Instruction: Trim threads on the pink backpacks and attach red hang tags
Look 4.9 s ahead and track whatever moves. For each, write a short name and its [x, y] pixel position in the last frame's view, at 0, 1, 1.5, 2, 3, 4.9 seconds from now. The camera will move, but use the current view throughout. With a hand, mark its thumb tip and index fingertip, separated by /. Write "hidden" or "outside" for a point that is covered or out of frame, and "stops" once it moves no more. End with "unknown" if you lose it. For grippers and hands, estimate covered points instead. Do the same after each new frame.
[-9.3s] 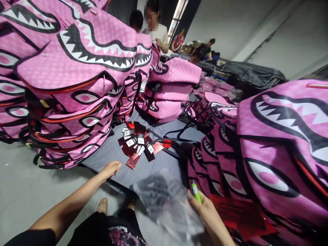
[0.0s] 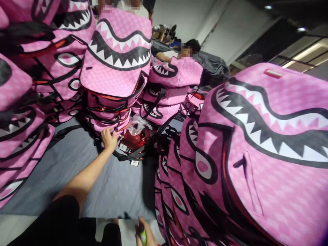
stack of pink shark backpacks: [115, 79] [102, 89] [85, 97] [59, 109] [95, 110] [95, 110]
clear plastic bag: [138, 127] [141, 117] [145, 124] stops
green thread snips: [143, 236] [138, 132] [138, 143] [137, 158] [145, 179] hidden
left hand: [116, 132]/[115, 128] [86, 149]/[84, 151] unknown
right hand: [133, 214]/[133, 205] [135, 132]/[135, 130] unknown

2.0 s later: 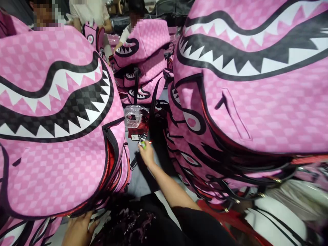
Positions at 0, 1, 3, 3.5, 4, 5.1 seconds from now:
stack of pink shark backpacks: [59, 137] [101, 133] stops
green thread snips: [143, 145] [159, 158] hidden hidden hidden hidden
left hand: [97, 221]/[99, 217] [151, 120]/[150, 122] unknown

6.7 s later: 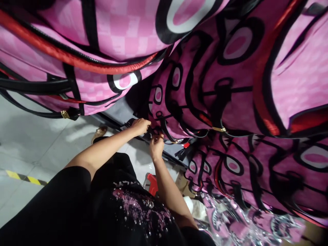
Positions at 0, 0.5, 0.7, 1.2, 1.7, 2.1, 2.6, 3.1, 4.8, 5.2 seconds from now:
red and dark hang tag with white label: hidden [136, 132] [139, 134] [139, 131] [147, 134] [146, 119] [146, 126] [146, 134] [147, 138] [153, 138]
left hand: [146, 127]/[151, 128] [155, 128]/[153, 128] [149, 133]/[152, 128] [149, 124]/[150, 124] [153, 126]/[149, 128] [154, 130]/[153, 131] [155, 130]/[155, 132] [152, 129]/[151, 130] [153, 128]/[149, 128] [156, 131]/[150, 130]
right hand: [154, 139]/[154, 134] [159, 134]/[156, 135] [161, 137]/[158, 137] [154, 129]/[152, 129] [157, 134]/[153, 128] [156, 132]/[154, 128] [157, 133]/[153, 133] [157, 132]/[154, 131] [159, 133]/[156, 128] [159, 135]/[157, 133]

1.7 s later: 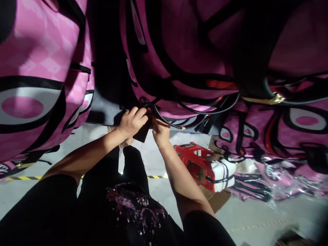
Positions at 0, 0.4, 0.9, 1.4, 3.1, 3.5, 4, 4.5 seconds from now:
red and dark hang tag with white label: [142, 128] [134, 112] [137, 120] [141, 130] [144, 134] [152, 131] [152, 132] [155, 134]
left hand: [145, 118]/[143, 121] [149, 122]/[148, 122] [148, 122]/[151, 124] [146, 120]/[147, 121] [146, 120]/[144, 119] [152, 122]/[145, 121] [152, 125]/[148, 125] [150, 125]/[148, 122]
right hand: [155, 123]/[149, 117] [153, 121]/[149, 118] [154, 122]/[150, 124] [154, 121]/[150, 121] [156, 122]/[150, 119] [157, 125]/[153, 125] unknown

